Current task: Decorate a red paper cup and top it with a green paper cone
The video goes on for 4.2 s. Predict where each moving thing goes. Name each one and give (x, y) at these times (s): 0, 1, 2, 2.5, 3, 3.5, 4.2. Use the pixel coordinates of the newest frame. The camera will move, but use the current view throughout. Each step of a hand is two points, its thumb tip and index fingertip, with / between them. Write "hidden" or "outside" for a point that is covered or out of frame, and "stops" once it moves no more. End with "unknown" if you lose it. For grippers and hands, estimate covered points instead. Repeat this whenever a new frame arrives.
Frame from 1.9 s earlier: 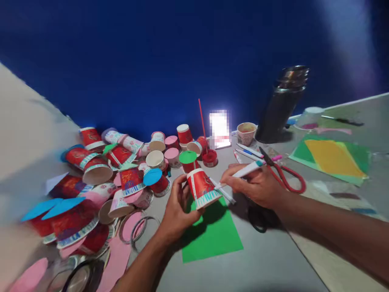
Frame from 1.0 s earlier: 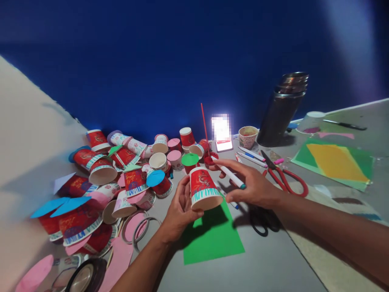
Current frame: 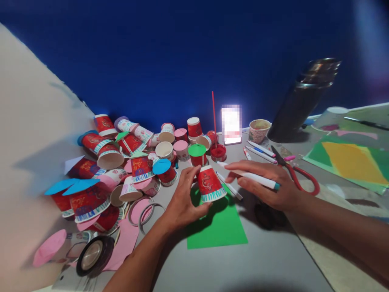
white marker with teal end: (250, 177) (245, 187) (250, 176) (247, 180) (252, 170) (249, 169) (248, 170)
right hand: (239, 179)/(224, 169) (230, 192)/(227, 193) (233, 180)/(233, 185) (233, 182)/(234, 188) (235, 174)/(236, 181) (234, 171)/(235, 176) (233, 172)/(231, 177)

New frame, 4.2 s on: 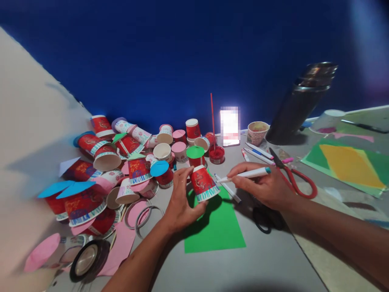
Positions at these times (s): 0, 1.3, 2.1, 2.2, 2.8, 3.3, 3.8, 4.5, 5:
red paper cup with striped rim: (204, 183) (206, 191) (206, 193) (206, 193) (206, 195) (209, 197) (212, 187) (205, 181) (204, 182)
white marker with teal end: (246, 174) (242, 187) (238, 196) (236, 196) (242, 192) (222, 183) (229, 176) (250, 178) (253, 166)
left hand: (203, 200)/(197, 169) (211, 208)/(204, 174) (214, 207)/(206, 174) (215, 207)/(207, 174) (215, 206)/(207, 174) (219, 212)/(207, 176) (210, 211)/(199, 168) (200, 201)/(193, 169) (200, 201)/(194, 169)
right hand: (230, 176)/(229, 180) (225, 193)/(223, 197) (223, 201)/(219, 203) (222, 202)/(218, 204) (225, 194)/(220, 194) (221, 211)/(206, 177) (227, 206)/(216, 164) (235, 182)/(227, 182) (239, 169)/(232, 166)

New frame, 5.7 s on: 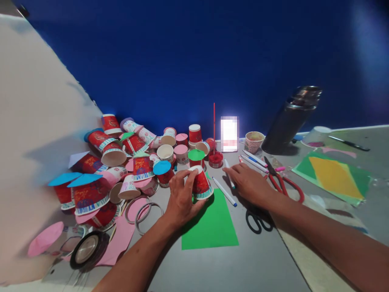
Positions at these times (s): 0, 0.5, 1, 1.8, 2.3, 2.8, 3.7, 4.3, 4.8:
red paper cup with striped rim: (201, 183) (198, 181) (196, 180) (197, 180) (196, 183) (200, 183) (213, 189) (202, 183) (200, 184)
white marker with teal end: (230, 172) (228, 188) stops
left hand: (203, 195)/(199, 170) (194, 192)/(194, 171) (193, 192)/(191, 168) (194, 196)/(194, 173) (192, 196)/(191, 172) (192, 199)/(200, 173) (213, 211)/(202, 169) (207, 201)/(196, 168) (208, 201)/(195, 168)
right hand: (238, 180)/(224, 173) (234, 185)/(225, 184) (231, 177)/(225, 175) (232, 174)/(225, 172) (230, 176)/(222, 175) (232, 176)/(223, 175) (221, 209)/(216, 168) (222, 197)/(216, 170) (222, 198)/(220, 195)

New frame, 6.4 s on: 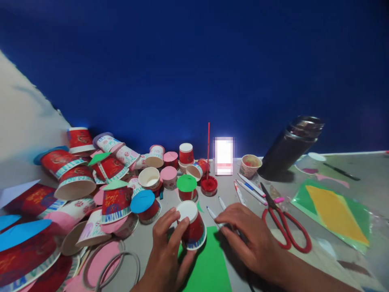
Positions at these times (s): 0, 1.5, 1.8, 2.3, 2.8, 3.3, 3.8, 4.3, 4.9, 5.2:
red paper cup with striped rim: (191, 225) (197, 226) (183, 218) (162, 234) (166, 229) (189, 244) (208, 261) (212, 240) (190, 246) (191, 244)
left hand: (186, 241)/(187, 222) (188, 242)/(188, 218) (185, 242)/(165, 201) (148, 264)/(168, 226) (145, 233)/(181, 236) (186, 288)/(173, 224) (202, 287)/(203, 226) (201, 290)/(191, 217) (185, 275)/(179, 220) (185, 267)/(180, 220)
right hand: (227, 228)/(216, 223) (235, 214)/(230, 216) (231, 220)/(227, 222) (231, 220)/(226, 222) (231, 223)/(227, 223) (228, 228)/(224, 219) (221, 289)/(209, 225) (225, 277)/(219, 210) (239, 210)/(237, 214) (236, 216)/(234, 219)

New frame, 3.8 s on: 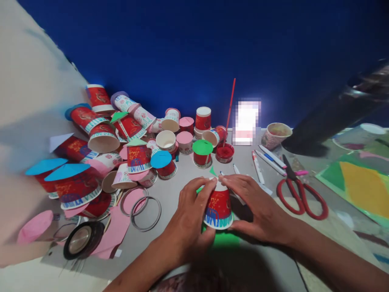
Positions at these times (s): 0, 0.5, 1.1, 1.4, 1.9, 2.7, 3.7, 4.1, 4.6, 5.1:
red paper cup with striped rim: (218, 206) (224, 191) (202, 195) (202, 193) (199, 193) (203, 197) (201, 179) (195, 178) (202, 185) (201, 189)
white marker with blue end: (222, 174) (222, 174) (222, 174) (222, 174) (227, 181) hidden (235, 151) (219, 159) (240, 160) (224, 179)
left hand: (210, 223)/(216, 179) (211, 222)/(204, 174) (196, 214)/(193, 174) (197, 209)/(194, 173) (193, 210)/(192, 173) (201, 228)/(194, 177) (198, 196)/(193, 160) (196, 197)/(188, 159) (195, 210)/(194, 163) (194, 211)/(197, 164)
right hand: (227, 226)/(223, 179) (232, 219)/(234, 168) (253, 172)/(250, 176) (247, 179)/(245, 181) (232, 196)/(233, 187) unknown

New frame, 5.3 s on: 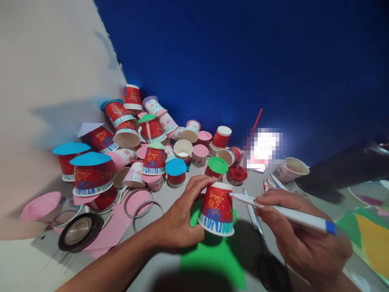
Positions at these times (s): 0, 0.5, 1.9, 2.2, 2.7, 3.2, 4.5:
white marker with blue end: (283, 212) (289, 214) (304, 223) (288, 224) (285, 222) (285, 222) (284, 228)
left hand: (203, 229)/(220, 182) (202, 231)/(220, 183) (207, 231)/(220, 184) (210, 234)/(226, 187) stops
right hand: (262, 207)/(257, 203) (266, 207)/(260, 203) (274, 212)/(273, 212) (265, 216)/(260, 218) (265, 214)/(262, 222) (265, 214)/(261, 222) (267, 217)/(262, 228)

